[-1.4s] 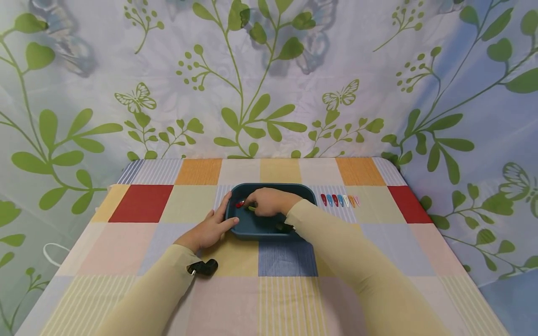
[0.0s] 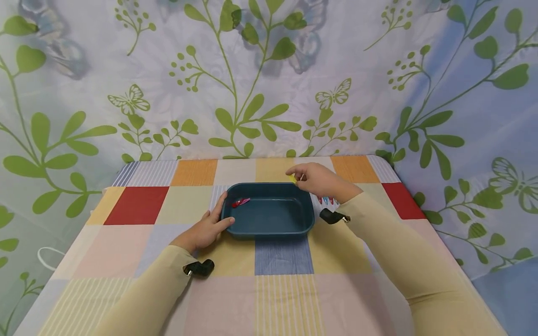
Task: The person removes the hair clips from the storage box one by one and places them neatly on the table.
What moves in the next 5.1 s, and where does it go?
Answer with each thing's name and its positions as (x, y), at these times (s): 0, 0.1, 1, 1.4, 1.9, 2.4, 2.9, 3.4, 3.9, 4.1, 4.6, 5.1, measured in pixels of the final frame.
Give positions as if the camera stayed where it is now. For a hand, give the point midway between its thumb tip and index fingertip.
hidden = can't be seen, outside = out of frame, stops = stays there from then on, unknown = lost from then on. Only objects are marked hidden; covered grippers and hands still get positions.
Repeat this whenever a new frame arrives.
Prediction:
yellow hair clip: (293, 178) (302, 177) (360, 179) (365, 182) (359, 193) (358, 196) stops
right hand: (295, 179) (304, 177) (364, 179) (369, 182) (365, 196) (362, 198) stops

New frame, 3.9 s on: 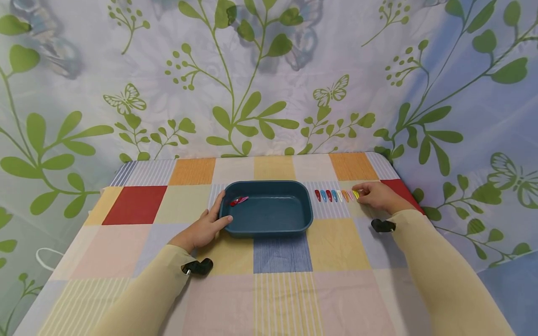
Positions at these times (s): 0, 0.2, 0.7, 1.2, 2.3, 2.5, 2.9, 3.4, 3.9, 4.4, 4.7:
right hand: (361, 196) (360, 196) (360, 197) (360, 197) (350, 181) (321, 179) (272, 188) (243, 202) (241, 206) stops

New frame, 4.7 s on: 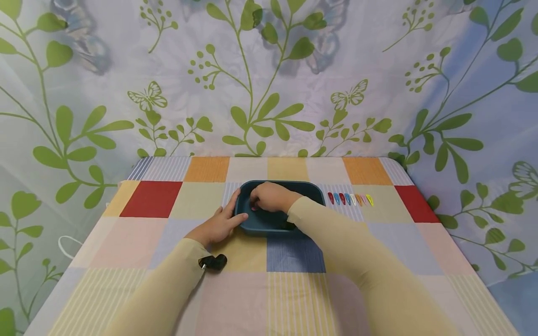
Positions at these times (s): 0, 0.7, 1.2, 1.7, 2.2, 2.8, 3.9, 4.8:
red hair clip: (255, 204) (263, 189) (284, 183) (306, 176) (348, 172) (374, 186) (376, 196) (377, 198)
right hand: (256, 207) (265, 190) (284, 184) (308, 176) (351, 171) (378, 187) (380, 198) (381, 199)

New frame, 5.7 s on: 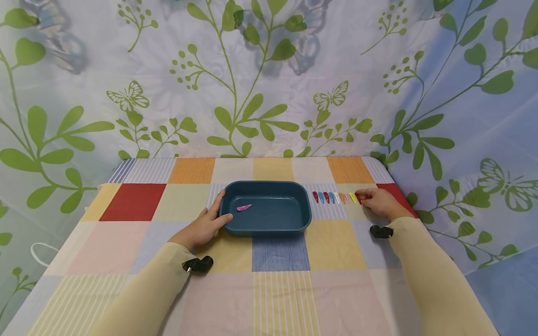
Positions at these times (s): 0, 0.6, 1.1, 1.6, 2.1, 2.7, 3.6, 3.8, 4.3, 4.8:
right hand: (364, 198) (364, 197) (365, 193) (326, 177) (289, 181) (277, 184) (264, 188) (261, 189) (254, 191) (247, 196)

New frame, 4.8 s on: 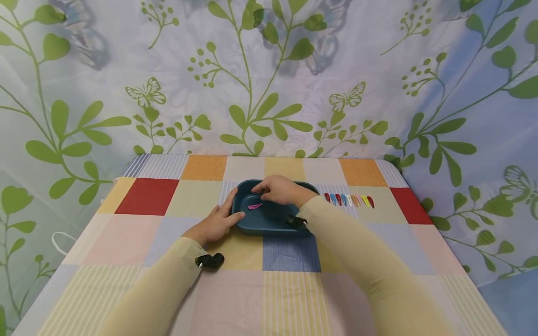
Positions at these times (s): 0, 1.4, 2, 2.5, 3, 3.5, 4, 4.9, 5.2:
pink hair clip: (255, 206) (252, 208) (251, 208) (257, 198) (264, 187) (309, 172) (353, 177) (377, 197) (376, 199)
right hand: (260, 195) (255, 212) (255, 210) (253, 202) (265, 188) (311, 172) (355, 178) (380, 200) (380, 202)

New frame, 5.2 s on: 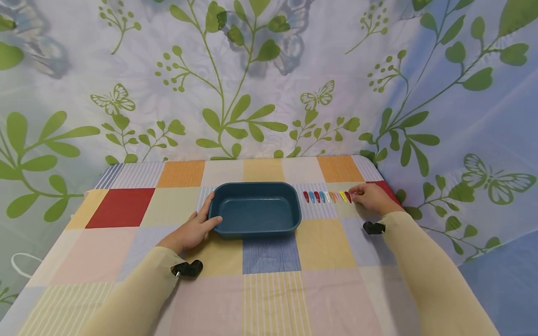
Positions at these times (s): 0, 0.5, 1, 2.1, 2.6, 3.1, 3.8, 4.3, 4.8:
right hand: (356, 197) (356, 196) (357, 196) (358, 197) (357, 197) (357, 197) (357, 194) (337, 186) (322, 192)

